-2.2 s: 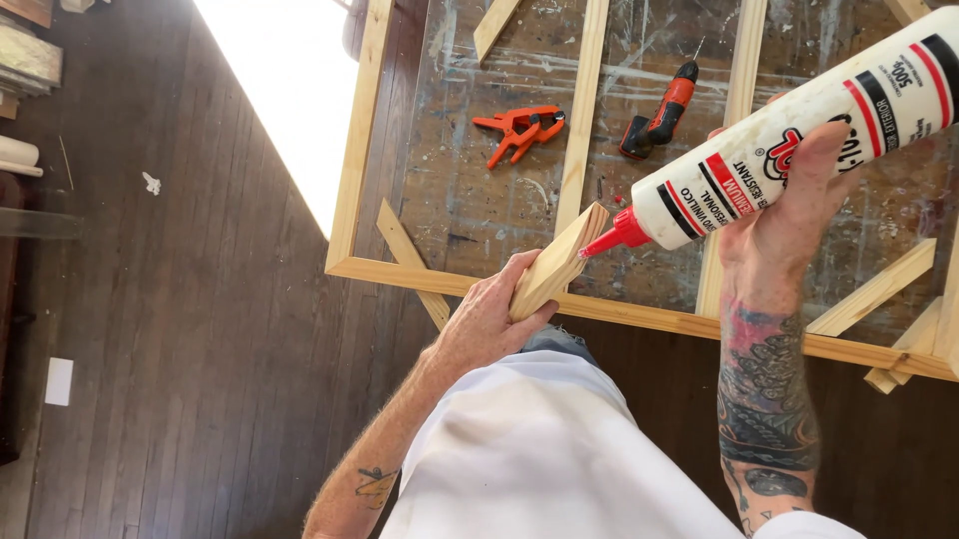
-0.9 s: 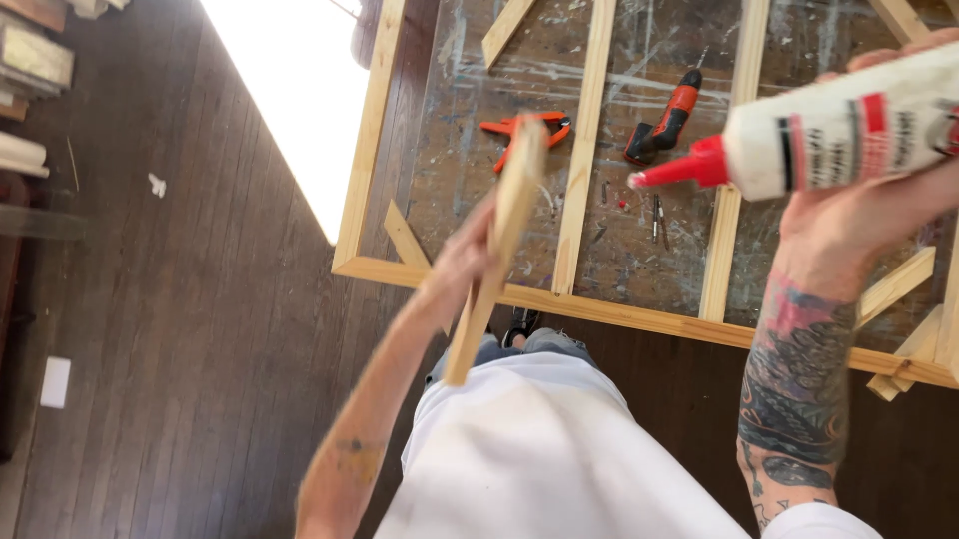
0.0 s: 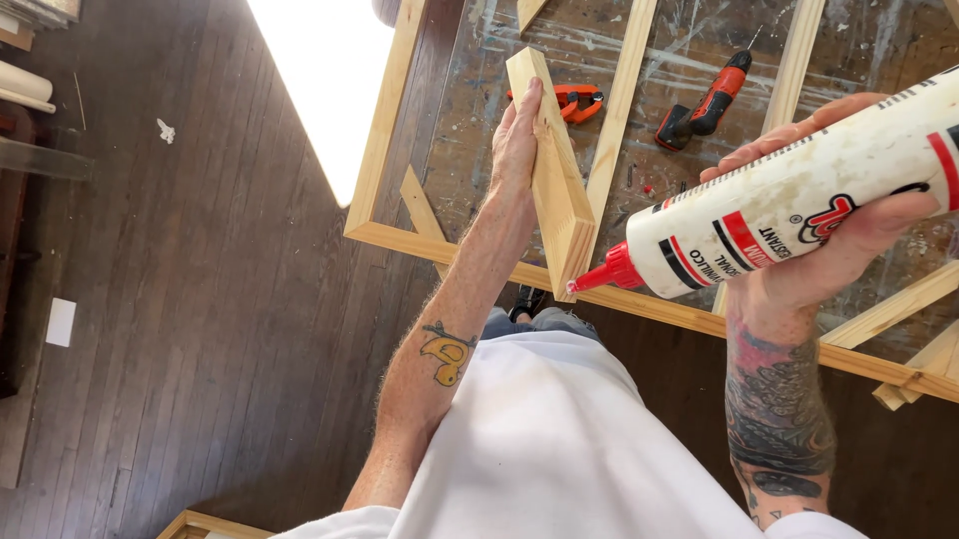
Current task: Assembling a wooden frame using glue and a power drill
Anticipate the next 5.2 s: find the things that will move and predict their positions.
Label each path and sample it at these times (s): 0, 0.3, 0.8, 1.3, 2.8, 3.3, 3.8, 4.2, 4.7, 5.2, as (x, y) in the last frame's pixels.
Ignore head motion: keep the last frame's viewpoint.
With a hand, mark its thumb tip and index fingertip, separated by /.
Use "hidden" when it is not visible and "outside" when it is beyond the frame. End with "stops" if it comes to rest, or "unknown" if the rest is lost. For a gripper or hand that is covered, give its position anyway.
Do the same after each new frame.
white glue bottle with red nozzle: (802, 195) (805, 191) (829, 157) (834, 177) (707, 233) stops
short pine brace with mitred ends: (553, 168) (555, 169) (560, 173) (500, 177) (553, 162) (564, 173) (563, 179) (564, 178) (560, 179) (554, 182)
left hand: (534, 84)/(543, 85) (540, 81)/(550, 92) (547, 88)/(556, 95) (516, 97)/(507, 107) (552, 75)/(546, 92) (568, 84)/(564, 94) stops
right hand: (914, 212)/(814, 131) (919, 219)/(829, 129) (941, 158)/(879, 91) (780, 194)/(805, 166) (625, 260)/(583, 237) (638, 292)/(577, 271) (643, 306)/(575, 285) (642, 281)/(586, 250) (633, 312)/(567, 299) (660, 261)/(602, 234)

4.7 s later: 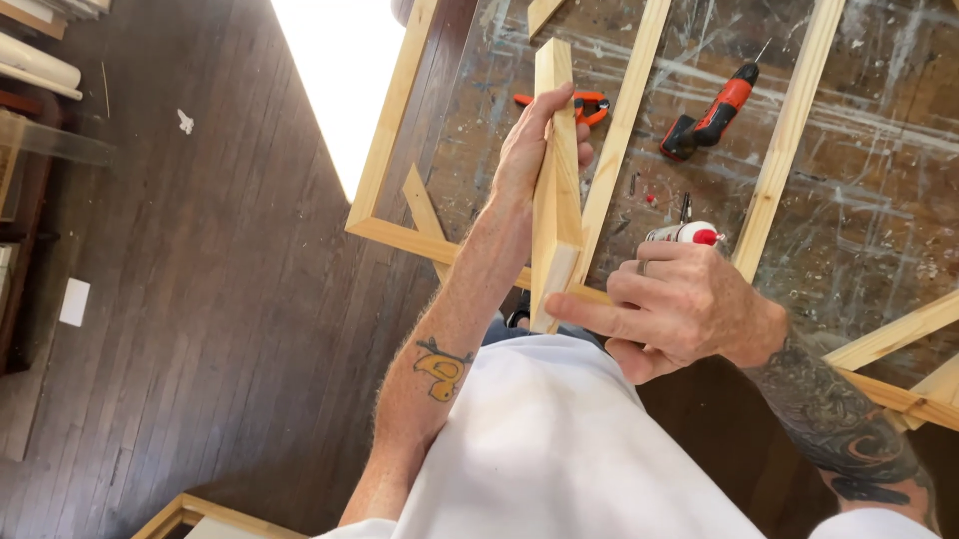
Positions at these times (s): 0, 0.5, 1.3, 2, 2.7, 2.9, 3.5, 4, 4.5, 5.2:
short pine brace with mitred ends: (557, 180) (552, 183) (548, 178) (548, 173) (549, 171) (542, 161) (528, 225) (531, 229) (531, 233) (531, 245)
left hand: (572, 89)/(563, 106) (567, 89)/(563, 100) (563, 79)/(557, 104) (558, 75)/(552, 92) (564, 71)/(554, 92) (560, 87)/(565, 70) (540, 254)/(542, 216) (540, 262)/(543, 227) (543, 266)/(542, 231) (540, 280)/(541, 242)
right hand: (619, 313)/(553, 297) (648, 264)/(590, 233) (617, 326)/(553, 303) (586, 396)/(521, 354) (624, 322)/(564, 276) (672, 329)/(619, 244) (687, 250)/(656, 158) (641, 262)/(582, 213) (643, 283)/(585, 228) (696, 206)/(622, 172)

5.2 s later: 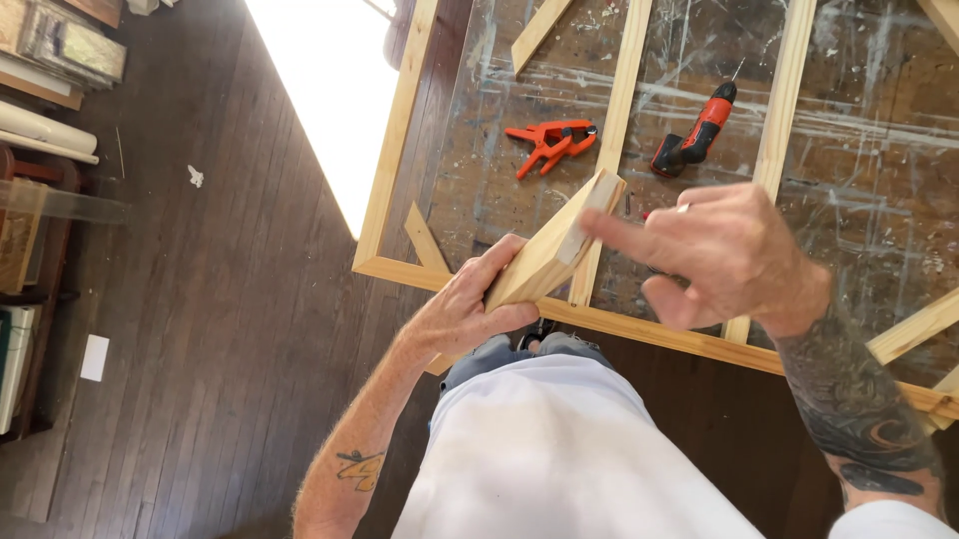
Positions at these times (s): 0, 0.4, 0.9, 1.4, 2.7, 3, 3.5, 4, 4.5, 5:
short pine brace with mitred ends: (527, 274) (527, 275) (527, 269) (528, 264) (525, 256) (527, 257) (532, 260) (532, 266) (529, 264) (504, 192)
left hand: (539, 307)/(538, 269) (540, 311)/(539, 271) (537, 302)/(536, 265) (537, 296)/(538, 260) (542, 285)/(541, 249) (544, 287)/(537, 254) (544, 293)/(542, 257) (546, 296)/(547, 257) (539, 295)/(539, 261) (530, 227)/(495, 179)
right hand: (681, 226)/(606, 201) (693, 187)/(636, 145) (677, 216)/(625, 171) (678, 205)/(645, 157) (653, 251)/(594, 201) (653, 257)/(580, 215) (657, 247)/(624, 234) (680, 233)/(628, 187) (704, 203)/(639, 150) (672, 216)/(655, 120)

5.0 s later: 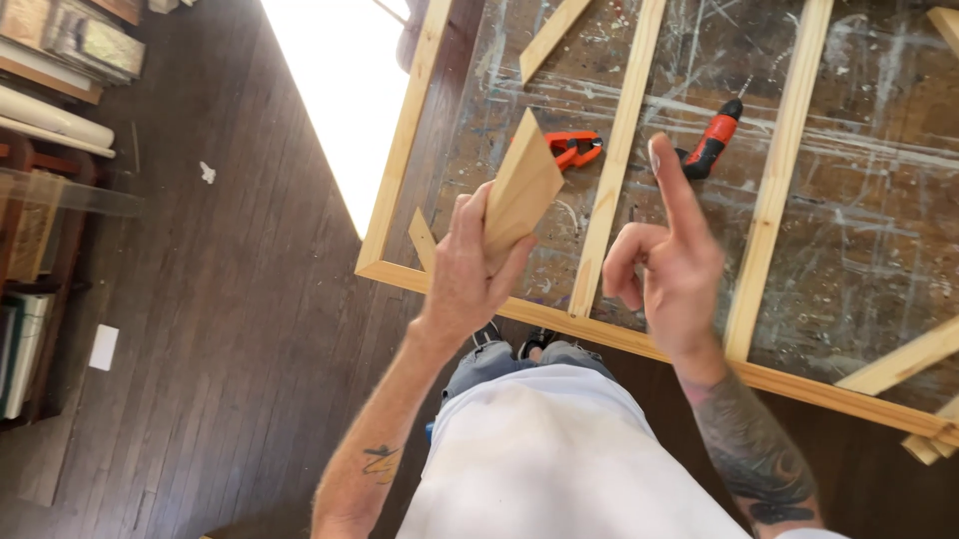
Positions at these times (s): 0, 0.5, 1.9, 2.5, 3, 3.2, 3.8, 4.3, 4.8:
short pine brace with mitred ends: (506, 207) (523, 200) (479, 186) (363, 243) (366, 313) (430, 285) (442, 233) (443, 224) (450, 215)
left hand: (531, 242)/(498, 193) (541, 233)/(499, 191) (506, 208)/(461, 179) (388, 268)/(387, 218) (370, 335)/(389, 311) (364, 283)/(372, 255) (387, 196)/(372, 179) (409, 216)/(431, 187) (401, 185)/(391, 164)
right hand: (668, 240)/(657, 144) (548, 284)/(572, 189) (604, 293)/(586, 199) (453, 316)/(463, 271) (382, 355)/(418, 301) (432, 336)/(478, 294) (448, 273)/(481, 233) (450, 266)/(485, 228) (450, 259)/(488, 224)

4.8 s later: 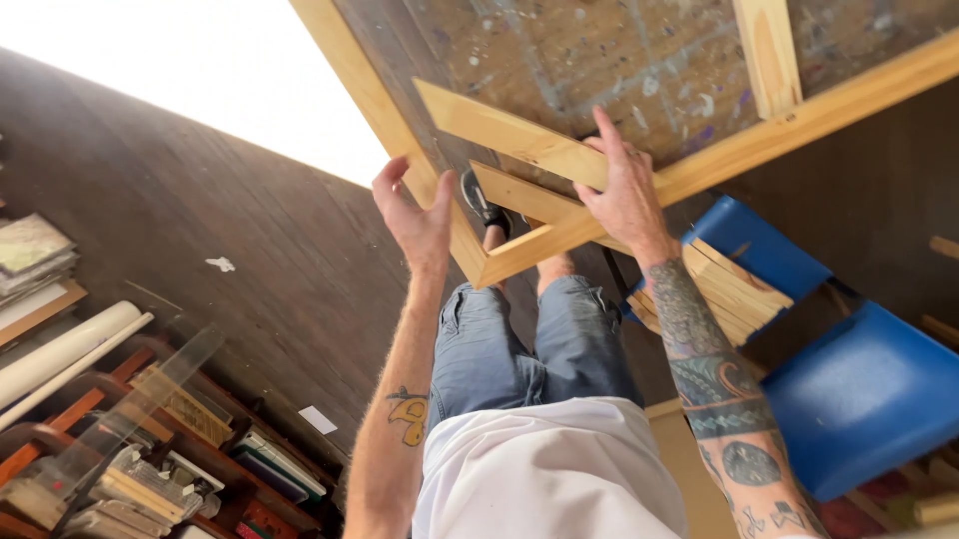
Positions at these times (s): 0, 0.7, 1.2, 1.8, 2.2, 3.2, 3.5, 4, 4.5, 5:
short pine brace with mitred ends: (527, 141) (520, 153) (515, 156) (516, 158) (516, 160) (514, 161) (512, 160) (516, 161) (510, 160) (518, 164)
left hand: (449, 170)/(410, 155) (426, 143)/(422, 136) (428, 140)/(421, 135) (430, 144)/(421, 138) (428, 145)/(420, 137) (434, 144)/(416, 136) (435, 144)/(418, 137) stops
right hand: (574, 190)/(594, 109) (562, 195)/(573, 115) (560, 196)/(571, 119) (560, 200)/(572, 122) (559, 202)/(569, 126) (556, 201)/(564, 132) (558, 201)/(564, 132) (559, 202)/(564, 134) (569, 201)/(568, 139) (609, 203)/(591, 160)

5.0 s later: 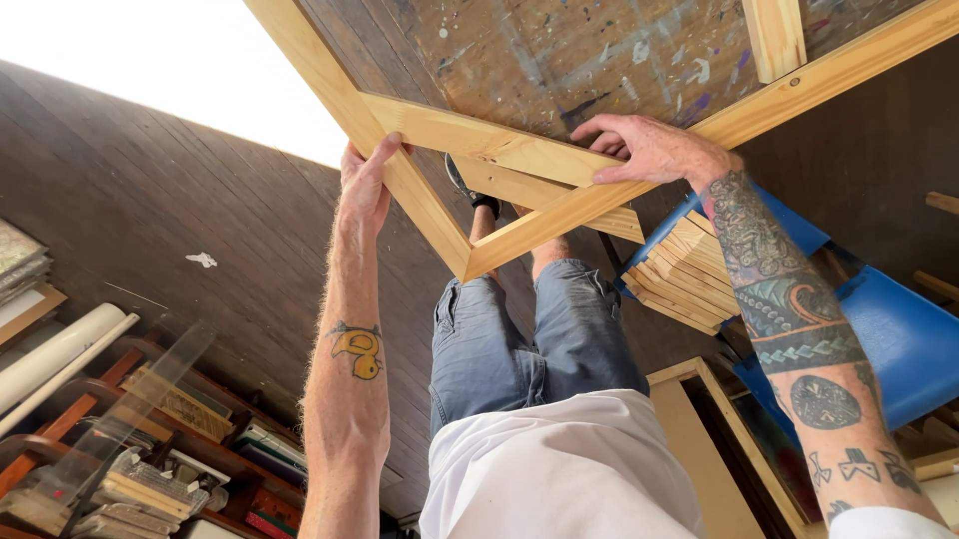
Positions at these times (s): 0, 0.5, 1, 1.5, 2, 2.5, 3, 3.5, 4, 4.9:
left hand: (404, 130)/(387, 124) (407, 135)/(391, 130) (409, 133)/(392, 131) (404, 131)/(384, 127) (404, 129)/(379, 120) (403, 133)/(382, 127) (402, 131)/(382, 125) (402, 129)/(384, 124) (398, 130)/(363, 125) (574, 228)/(588, 142)

